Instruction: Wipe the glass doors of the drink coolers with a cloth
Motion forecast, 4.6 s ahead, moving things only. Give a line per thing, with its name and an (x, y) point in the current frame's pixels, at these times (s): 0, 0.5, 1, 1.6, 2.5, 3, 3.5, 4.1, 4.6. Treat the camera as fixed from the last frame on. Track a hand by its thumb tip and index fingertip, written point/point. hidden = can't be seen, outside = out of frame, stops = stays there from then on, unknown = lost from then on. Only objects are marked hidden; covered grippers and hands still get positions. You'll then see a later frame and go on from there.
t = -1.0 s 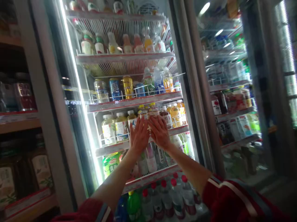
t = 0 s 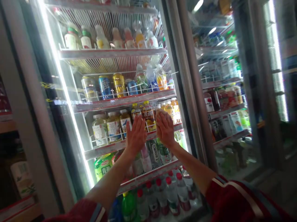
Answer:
small beige cleaning cloth: (161, 119) (181, 113) (172, 112) (163, 113) (138, 119) (121, 123) (113, 129) (99, 136) (87, 135)
left hand: (145, 130)/(147, 119) (145, 131)/(148, 120) (146, 128)/(147, 117) (137, 128)/(136, 116) (117, 136)/(115, 124) (111, 138)/(108, 126) (99, 141)/(94, 129) (98, 156)/(92, 144) (101, 159)/(92, 149)
right hand: (159, 126)/(158, 116) (176, 118)/(179, 107) (168, 119)/(169, 108) (158, 119)/(157, 109) (136, 127)/(132, 117) (121, 133)/(115, 123) (113, 140)/(104, 129) (96, 146)/(90, 135) (82, 146)/(74, 137)

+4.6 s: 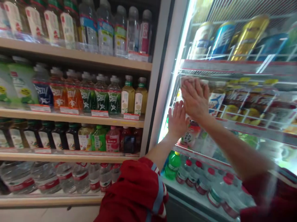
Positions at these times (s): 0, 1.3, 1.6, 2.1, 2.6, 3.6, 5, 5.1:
small beige cleaning cloth: (192, 90) (254, 94) (234, 104) (244, 108) (266, 113) outside outside (289, 148)
left hand: (189, 117)/(185, 104) (201, 107)/(203, 93) (210, 109)/(214, 95) (219, 112)/(225, 98) (226, 115)/(235, 101) (251, 125)/(271, 111) (249, 147)/(263, 139) (242, 148)/(253, 139)
right hand: (182, 98)/(180, 87) (235, 105)/(237, 90) (226, 112)/(225, 99) (231, 115)/(231, 104) (250, 119)/(255, 105) outside (276, 150)/(289, 138) (271, 152)/(281, 140)

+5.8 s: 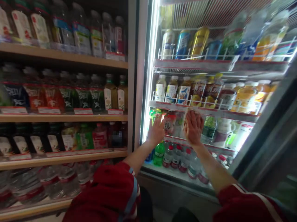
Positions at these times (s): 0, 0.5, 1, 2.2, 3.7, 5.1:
small beige cleaning cloth: (192, 118) (165, 116) (154, 116) (165, 118) (175, 120) (197, 130)
left hand: (162, 129)/(165, 119) (153, 132)/(155, 122) (148, 134)/(151, 124) (164, 125)/(168, 117) (159, 135)/(160, 124) (183, 144)/(189, 133)
right hand: (186, 124)/(186, 114) (163, 123)/(158, 114) (152, 123)/(147, 115) (174, 133)/(171, 121) (173, 127)/(170, 120) (193, 137)/(190, 128)

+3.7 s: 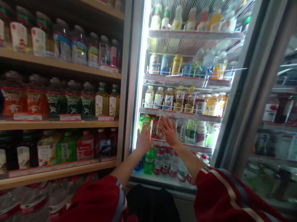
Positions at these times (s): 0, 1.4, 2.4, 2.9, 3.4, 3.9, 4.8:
small beige cleaning cloth: (163, 124) (181, 132) (194, 137) (201, 140) (204, 145) (183, 143) (144, 138)
left hand: (150, 139)/(150, 128) (171, 145)/(175, 135) (183, 151)/(188, 140) (189, 153)/(195, 144) (185, 156)/(190, 147) (170, 152)/(173, 142) (136, 153)/(137, 141)
right hand: (162, 130)/(159, 124) (179, 138)/(176, 130) (192, 142)/(190, 134) (198, 144)/(197, 136) (201, 148)/(204, 139) (182, 146)/(180, 137) (142, 144)/(138, 138)

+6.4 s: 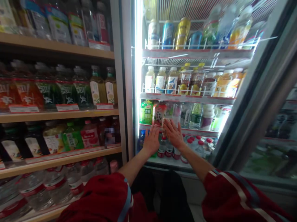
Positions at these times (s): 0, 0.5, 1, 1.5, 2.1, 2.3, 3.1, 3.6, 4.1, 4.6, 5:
small beige cleaning cloth: (167, 126) (178, 123) (180, 125) (185, 125) (189, 127) (190, 130) (206, 134) (213, 133) (223, 137) (221, 145) (181, 137)
left hand: (157, 140)/(159, 128) (163, 142)/(166, 131) (164, 141)/(167, 130) (164, 142)/(165, 132) (167, 143)/(168, 132) (168, 144)/(169, 133) (188, 145)/(194, 135) (189, 143)/(194, 134) (196, 148)/(205, 138) (186, 149)/(190, 139) (181, 141)/(178, 134)
right hand: (167, 131)/(163, 123) (175, 129)/(172, 120) (178, 129)/(175, 121) (182, 130)/(180, 121) (187, 132)/(185, 123) (189, 132)/(187, 123) (203, 136)/(201, 127) (210, 135)/(211, 127) (220, 138)/(222, 129) (219, 144)/(228, 135) (183, 140)/(184, 130)

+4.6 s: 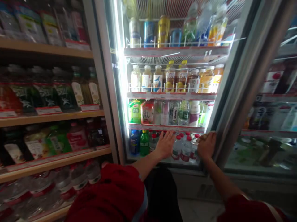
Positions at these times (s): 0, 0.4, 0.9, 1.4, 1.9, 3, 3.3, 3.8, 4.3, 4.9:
small beige cleaning cloth: (205, 139) (166, 134) (143, 135) (139, 135) (140, 142) (130, 132) (132, 119) (128, 95) (121, 100) (123, 104)
left hand: (171, 146)/(175, 136) (165, 138)/(164, 131) (141, 136)/(142, 134) (134, 134)/(133, 128) (140, 145)/(142, 140) (130, 129)/(132, 130) (131, 122)/(137, 125) (125, 122)/(125, 115) (120, 123)/(119, 114) (123, 130)/(122, 120)
right hand: (203, 138)/(211, 129) (168, 137)/(169, 127) (143, 137)/(148, 131) (141, 131)/(144, 127) (140, 136)/(143, 132) (128, 135)/(132, 132) unknown

